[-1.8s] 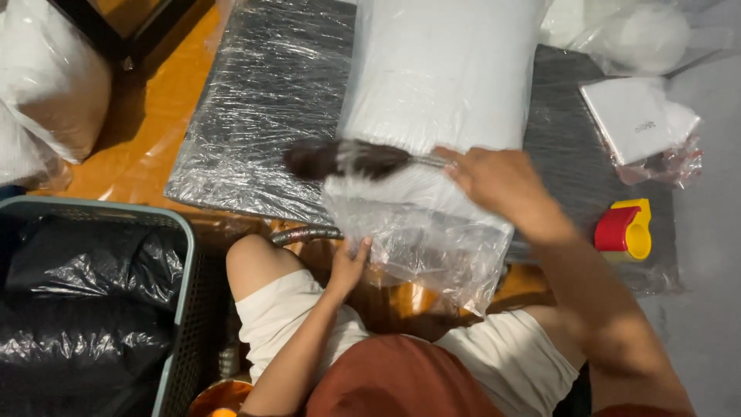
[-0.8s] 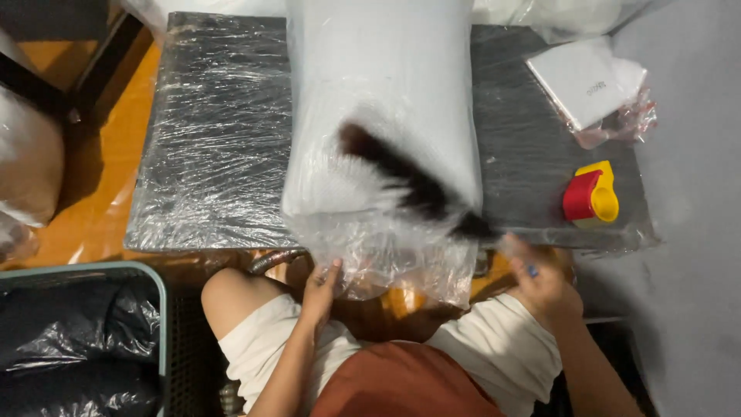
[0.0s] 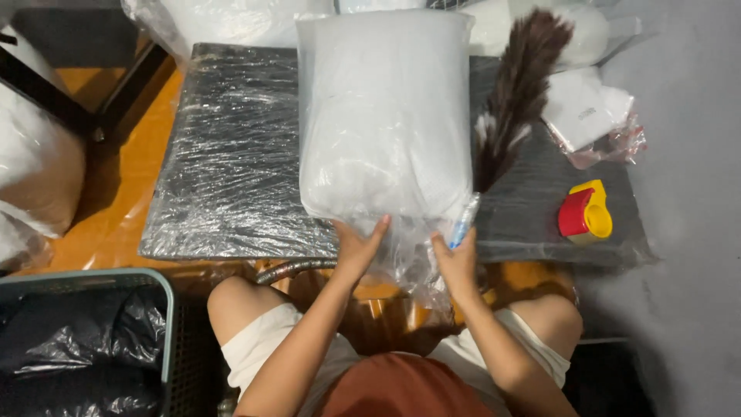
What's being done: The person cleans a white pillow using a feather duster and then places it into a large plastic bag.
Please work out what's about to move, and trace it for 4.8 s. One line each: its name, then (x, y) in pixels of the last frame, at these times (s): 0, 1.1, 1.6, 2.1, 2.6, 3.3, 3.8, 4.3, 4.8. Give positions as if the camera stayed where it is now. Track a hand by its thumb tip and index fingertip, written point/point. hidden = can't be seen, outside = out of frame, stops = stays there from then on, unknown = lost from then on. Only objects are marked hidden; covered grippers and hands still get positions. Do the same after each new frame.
brown feather duster: (506, 127) (271, 176) (283, 206) (315, 248) (426, 110) (380, 296) (298, 233) (350, 75) (396, 214)
white pillow in clear plastic bag: (386, 130) (353, 151) (351, 154) (352, 150) (353, 161) (352, 159) (354, 154) (353, 154) (355, 125)
left hand: (395, 218)/(336, 218) (304, 266)/(349, 249) (361, 253)/(361, 253) (350, 276)/(344, 273) (341, 263)/(333, 262) (337, 265)/(346, 260) (341, 265)/(349, 265) (337, 258)/(339, 260) (339, 214)/(343, 224)
right hand: (434, 234)/(457, 224) (338, 280)/(347, 258) (358, 277)/(360, 275) (408, 234)/(401, 222) (480, 164)/(481, 161) (461, 286)/(465, 265) (371, 205)/(370, 177) (424, 94)/(437, 89) (489, 234)/(493, 221)

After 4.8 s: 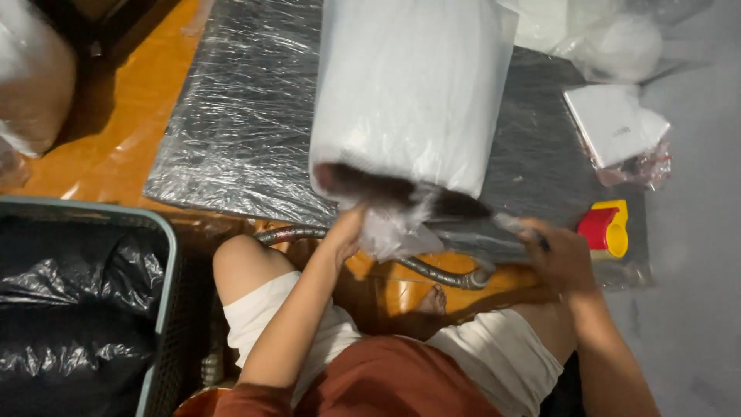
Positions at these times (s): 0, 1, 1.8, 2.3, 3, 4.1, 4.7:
brown feather duster: (426, 200) (395, 234) (488, 58) (387, 73) (550, 154) stops
white pillow in clear plastic bag: (408, 98) (405, 118) (404, 124) (404, 121) (407, 121) (467, 131) (471, 136)
left hand: (377, 191)/(371, 202) (261, 191)/(264, 194) (405, 207)/(359, 159) (402, 211)/(357, 162) (328, 174)/(297, 169) (435, 312)/(429, 308) (467, 243)/(455, 249)
right hand: (520, 237)/(523, 225) (482, 269)/(483, 252) (517, 136)/(517, 128) (464, 137)/(460, 116) (484, 192)/(491, 187) (452, 308)/(454, 292) (497, 255)/(519, 245)

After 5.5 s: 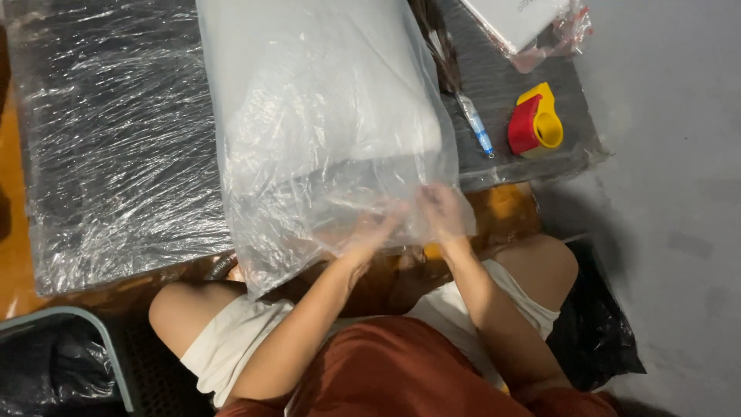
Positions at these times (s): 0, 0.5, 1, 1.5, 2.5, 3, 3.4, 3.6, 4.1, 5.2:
vacuum hose with gray nozzle: (222, 266) (222, 266) (222, 266) (401, 274) (420, 225) (416, 217) (427, 210) (428, 210) (430, 208) (428, 203)
left hand: (422, 200)/(384, 204) (386, 202)/(381, 202) (392, 201)/(381, 209) (383, 174)/(365, 167) (397, 190)/(398, 198) (403, 195)/(391, 198) (396, 203)/(391, 203) (398, 193)/(399, 194) (403, 192)/(408, 193) (410, 195)/(404, 203)
right hand: (417, 188)/(425, 182) (455, 234)/(459, 224) (417, 252)/(420, 235) (415, 297)/(415, 282) (413, 252)/(400, 198) (423, 237)/(431, 183) (430, 230)/(435, 184) (429, 228)/(432, 184) (433, 218)/(438, 182) (435, 201)/(436, 176)

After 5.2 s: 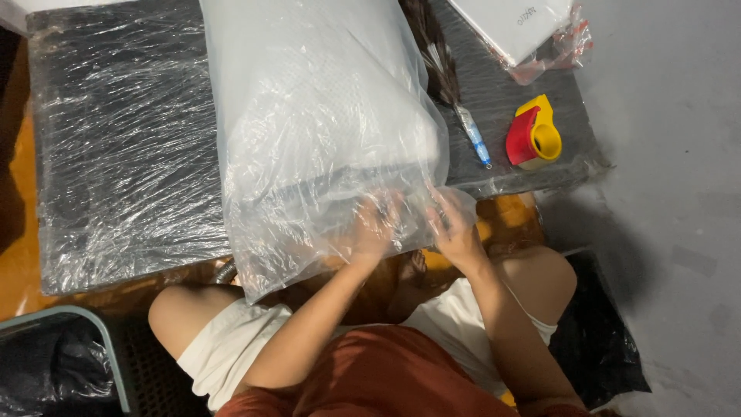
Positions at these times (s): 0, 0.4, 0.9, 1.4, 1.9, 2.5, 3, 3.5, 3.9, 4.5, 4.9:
vacuum hose with gray nozzle: (419, 212) (422, 210) (422, 206) (422, 206) (423, 205) (427, 208) (429, 204) (432, 206) (431, 212) (431, 212) (432, 201)
left hand: (403, 204)/(398, 211) (396, 205)/(394, 207) (406, 205)/(390, 211) (401, 211)/(389, 221) (403, 210)/(397, 219) (427, 213)/(401, 220) (419, 200)/(405, 189) (428, 197)/(411, 189) (398, 214)/(405, 204) (421, 207)/(403, 215) (430, 180)/(418, 186)
right hand: (426, 210)/(428, 185) (424, 204)/(434, 187) (424, 200)/(429, 186) (427, 200)/(430, 182) (424, 201)/(428, 185) (428, 198)/(433, 185) (433, 198)/(443, 184) (436, 191)/(441, 184) (433, 192)/(442, 184) (422, 192)/(445, 189) (438, 216)/(448, 198)

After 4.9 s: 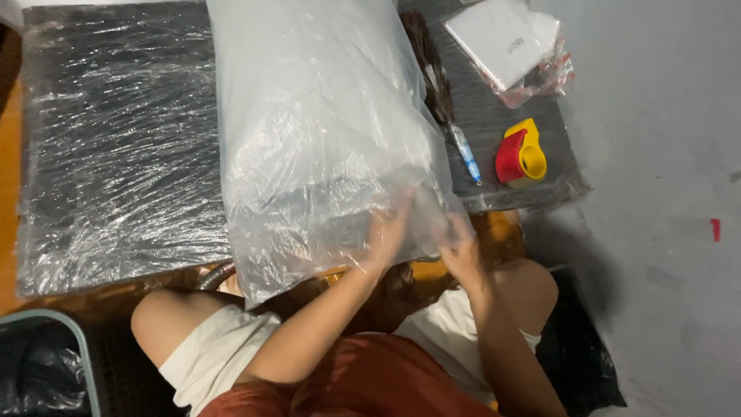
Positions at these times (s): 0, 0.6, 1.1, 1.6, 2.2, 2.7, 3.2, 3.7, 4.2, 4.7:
vacuum hose with gray nozzle: (426, 214) (422, 228) (424, 231) (426, 236) (420, 241) (425, 241) (425, 242) (418, 240) (416, 237) (411, 237)
left hand: (425, 194)/(412, 199) (432, 213)/(411, 215) (428, 211)/(420, 222) (431, 211)/(412, 218) (417, 205)/(403, 214) (417, 213)/(405, 227) (400, 221)/(386, 209) (386, 225)/(366, 204) (357, 237)/(375, 251) (371, 254)/(375, 253)
right hand: (433, 229)/(442, 212) (414, 229)/(430, 232) (413, 222)/(427, 226) (506, 211)/(492, 217) (417, 221)/(415, 217) (407, 232)/(404, 219) (413, 230)/(415, 218) (400, 224)/(408, 213) (403, 220)/(416, 211) (386, 225)/(393, 209)

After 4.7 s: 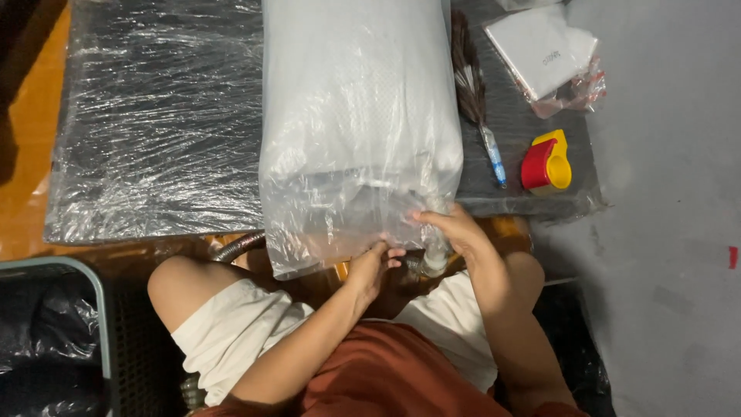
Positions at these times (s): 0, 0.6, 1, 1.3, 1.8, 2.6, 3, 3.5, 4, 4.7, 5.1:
vacuum hose with gray nozzle: (434, 232) (430, 231) (415, 239) (419, 237) (416, 240) stops
left hand: (389, 244)/(393, 244) (377, 222)/(380, 238) (397, 234)/(395, 236) (400, 254)/(400, 255) (280, 229)/(269, 235) (312, 281)/(291, 287) (366, 271)/(359, 242) (367, 249)/(354, 224) (355, 192)/(337, 193) (331, 213)/(311, 187) (319, 249)/(283, 246)
right hand: (412, 216)/(418, 202) (408, 220)/(413, 204) (387, 219)/(403, 202) stops

